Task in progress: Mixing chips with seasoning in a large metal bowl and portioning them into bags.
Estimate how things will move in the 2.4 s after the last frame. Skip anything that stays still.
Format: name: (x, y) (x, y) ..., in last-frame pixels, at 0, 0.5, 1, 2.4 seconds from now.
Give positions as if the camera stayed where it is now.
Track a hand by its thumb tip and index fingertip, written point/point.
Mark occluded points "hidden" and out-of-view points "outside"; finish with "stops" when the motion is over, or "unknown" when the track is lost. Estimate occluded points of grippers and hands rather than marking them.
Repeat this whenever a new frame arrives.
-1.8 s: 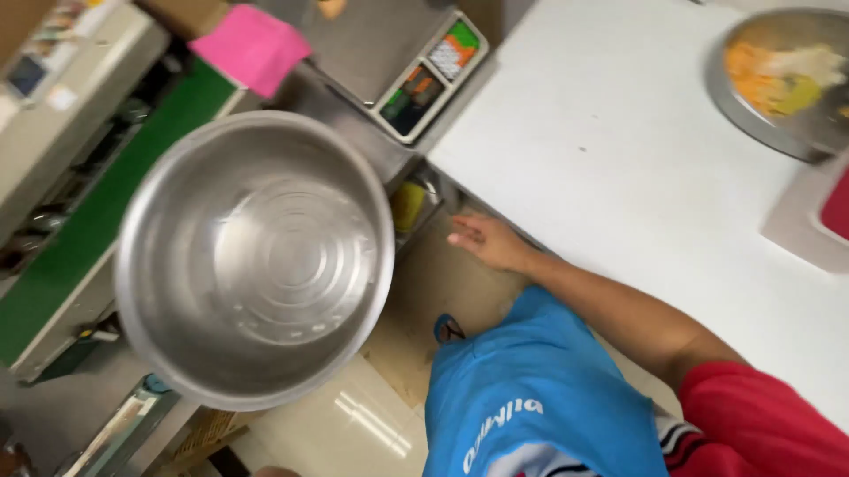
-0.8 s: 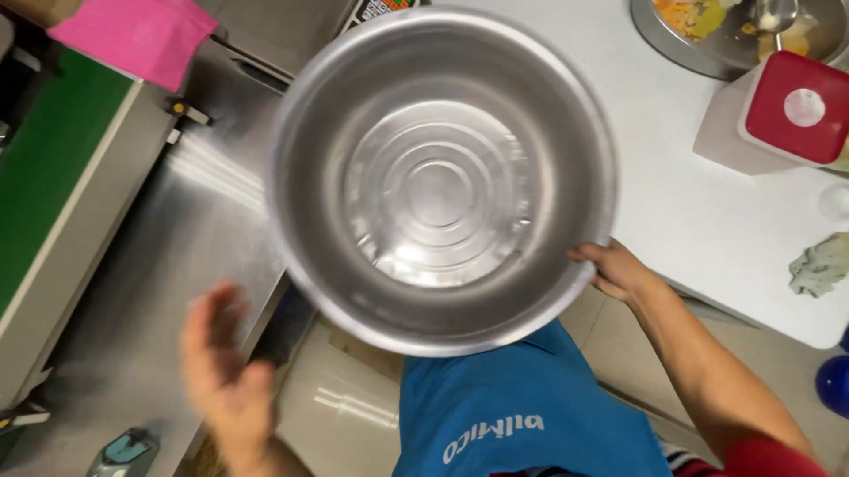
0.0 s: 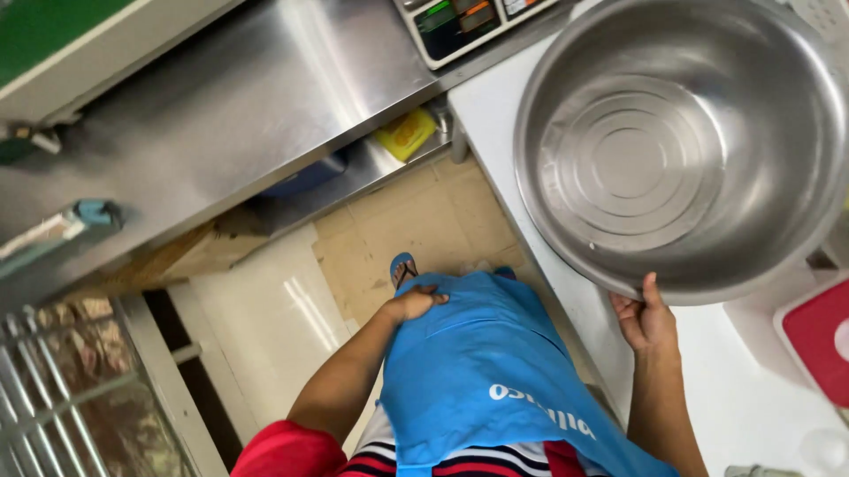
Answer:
large steel mixing bowl: (681, 146) (677, 126) (677, 126) (689, 118)
left hand: (451, 294)/(437, 285) (436, 250)/(418, 256) (445, 255)/(442, 264) (559, 208)/(570, 211)
right hand: (652, 271)/(633, 270) (580, 283)/(579, 271) (522, 285)/(522, 271) (543, 339)/(549, 343)

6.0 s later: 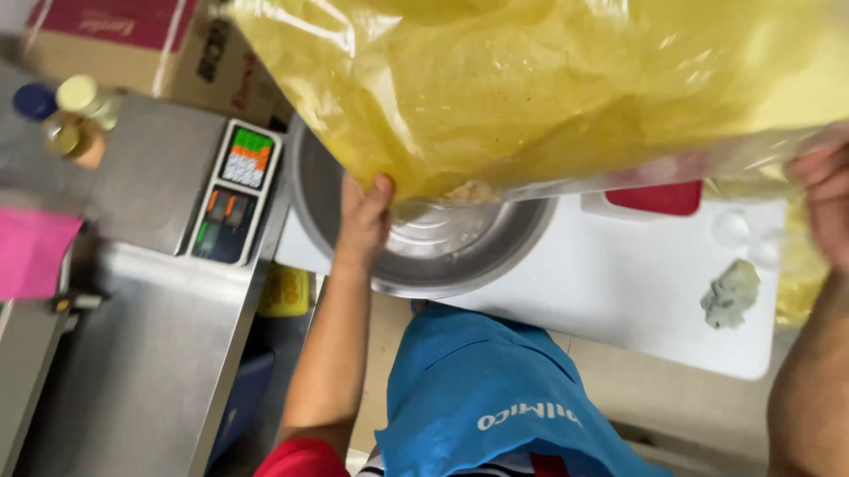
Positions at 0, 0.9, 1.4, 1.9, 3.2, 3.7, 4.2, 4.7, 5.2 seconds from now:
nearly empty yellow plastic bag: (531, 93) (401, 154) (392, 146) (381, 135) (357, 166) (359, 188) (485, 196) (649, 173) outside
left hand: (386, 176)/(384, 136) (366, 151)/(327, 113) unknown
right hand: (823, 137)/(788, 151) (599, 265)/(593, 260) (591, 267)/(585, 264) (549, 239)/(550, 230) (500, 132)/(507, 97) unknown

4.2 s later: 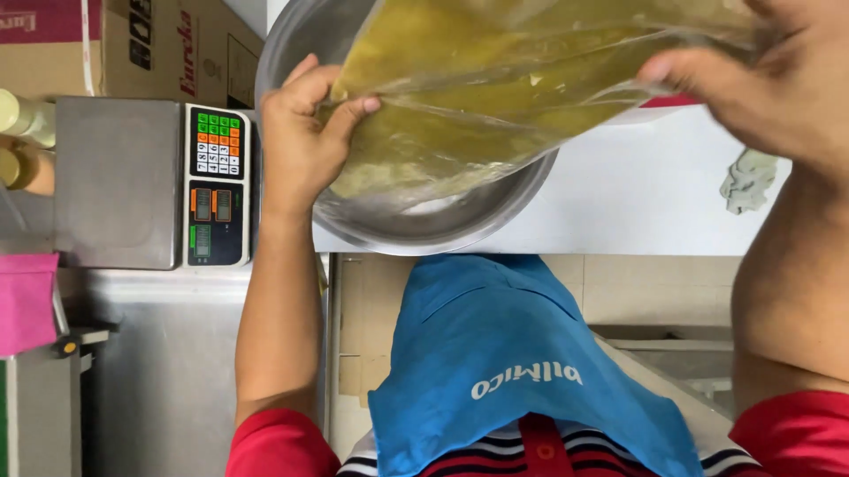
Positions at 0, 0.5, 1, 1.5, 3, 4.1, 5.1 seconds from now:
nearly empty yellow plastic bag: (517, 93) (704, 26) outside outside outside stops
yellow plastic bag full of chips: (774, 3) (774, 3) (774, 3) (774, 3) outside outside outside
plastic container with red lid: (663, 105) (663, 105) (663, 105) (663, 105) (663, 105) (657, 55) (637, 104)
left hand: (379, 94)/(373, 85) (508, 30)/outside (642, 116)/(633, 85) (618, 184)/(598, 163) (553, 282)/(551, 295) (690, 92)/(642, 72) (694, 112)/(635, 96)
right hand: (653, 47)/(668, 24) outside outside outside outside (712, 85)/(721, 71) (714, 122)/(718, 112)

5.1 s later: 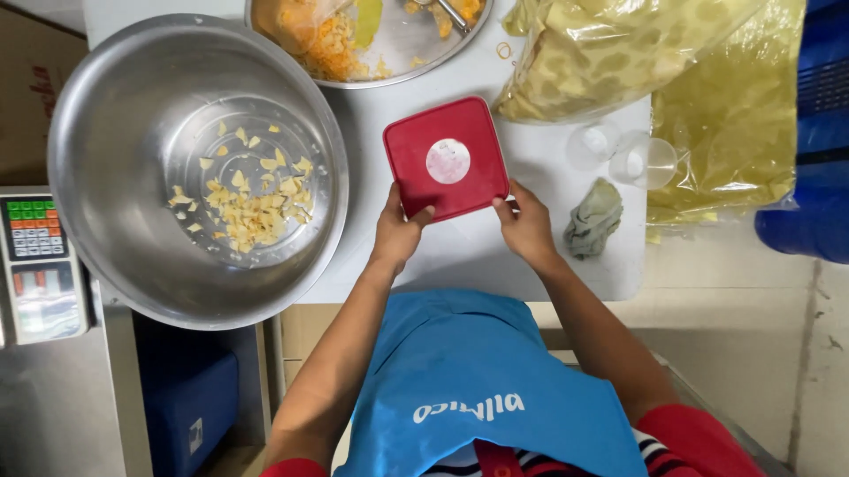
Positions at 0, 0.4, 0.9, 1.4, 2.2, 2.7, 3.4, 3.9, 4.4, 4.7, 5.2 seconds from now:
plastic container with red lid: (447, 160) (441, 184) stops
left hand: (434, 204)/(394, 179) (418, 280)/(450, 236) (394, 398)/(424, 346) (378, 414)/(381, 378) outside outside outside outside outside outside outside
right hand: (495, 195)/(510, 179) (480, 263)/(484, 217) (411, 388)/(383, 372) outside outside outside outside outside outside outside outside

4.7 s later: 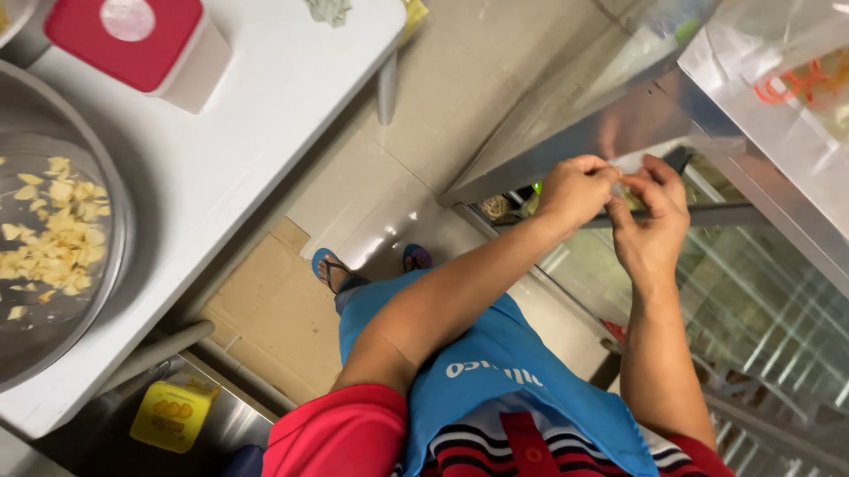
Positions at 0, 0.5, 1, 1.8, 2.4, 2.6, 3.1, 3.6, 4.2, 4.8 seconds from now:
clear disposable plastic glove: (630, 162) (618, 175) (311, 177) (165, 260) (89, 209) (59, 185) outside outside outside outside
left hand: (620, 179)/(620, 179) (592, 202)/(591, 207) (264, 224)/(266, 225) (158, 302)/(133, 257) (35, 213)/(43, 205) (18, 177)/(30, 169) outside outside outside outside
right hand: (612, 193)/(628, 176) (636, 153)/(645, 138) (554, 187)/(555, 181) (181, 217)/(175, 198) (91, 136)/(53, 79) (6, 134)/outside outside outside outside outside

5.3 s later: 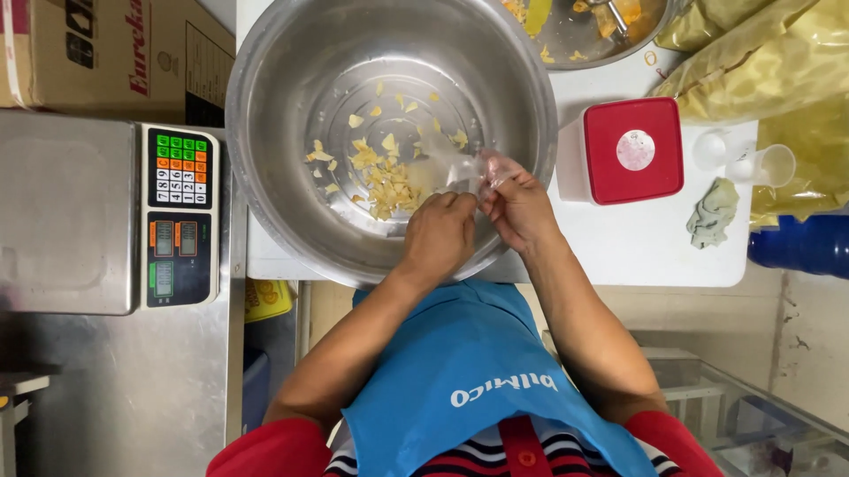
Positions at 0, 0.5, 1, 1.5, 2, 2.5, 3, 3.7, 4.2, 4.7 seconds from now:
clear disposable plastic glove: (464, 168) (468, 155) (473, 155) (479, 147) (478, 147) (481, 141) (482, 146) (485, 146) (475, 153) (486, 150)
left hand: (468, 215)/(469, 216) (472, 208)/(473, 206) (482, 212)/(483, 209) (493, 211)/(492, 203) (495, 203)/(495, 200) (488, 198)/(487, 187) (491, 201)/(486, 191) (489, 203)/(489, 200) (498, 208)/(497, 211) (500, 207)/(496, 211)
right hand: (482, 170)/(481, 164) (487, 156)/(468, 147) (477, 160)/(476, 143) (508, 139)/(502, 134) (519, 116)/(485, 111) (515, 119)/(488, 106) (513, 126)/(486, 118) (529, 125)/(486, 110) (511, 122)/(477, 121) (517, 121)/(488, 122)

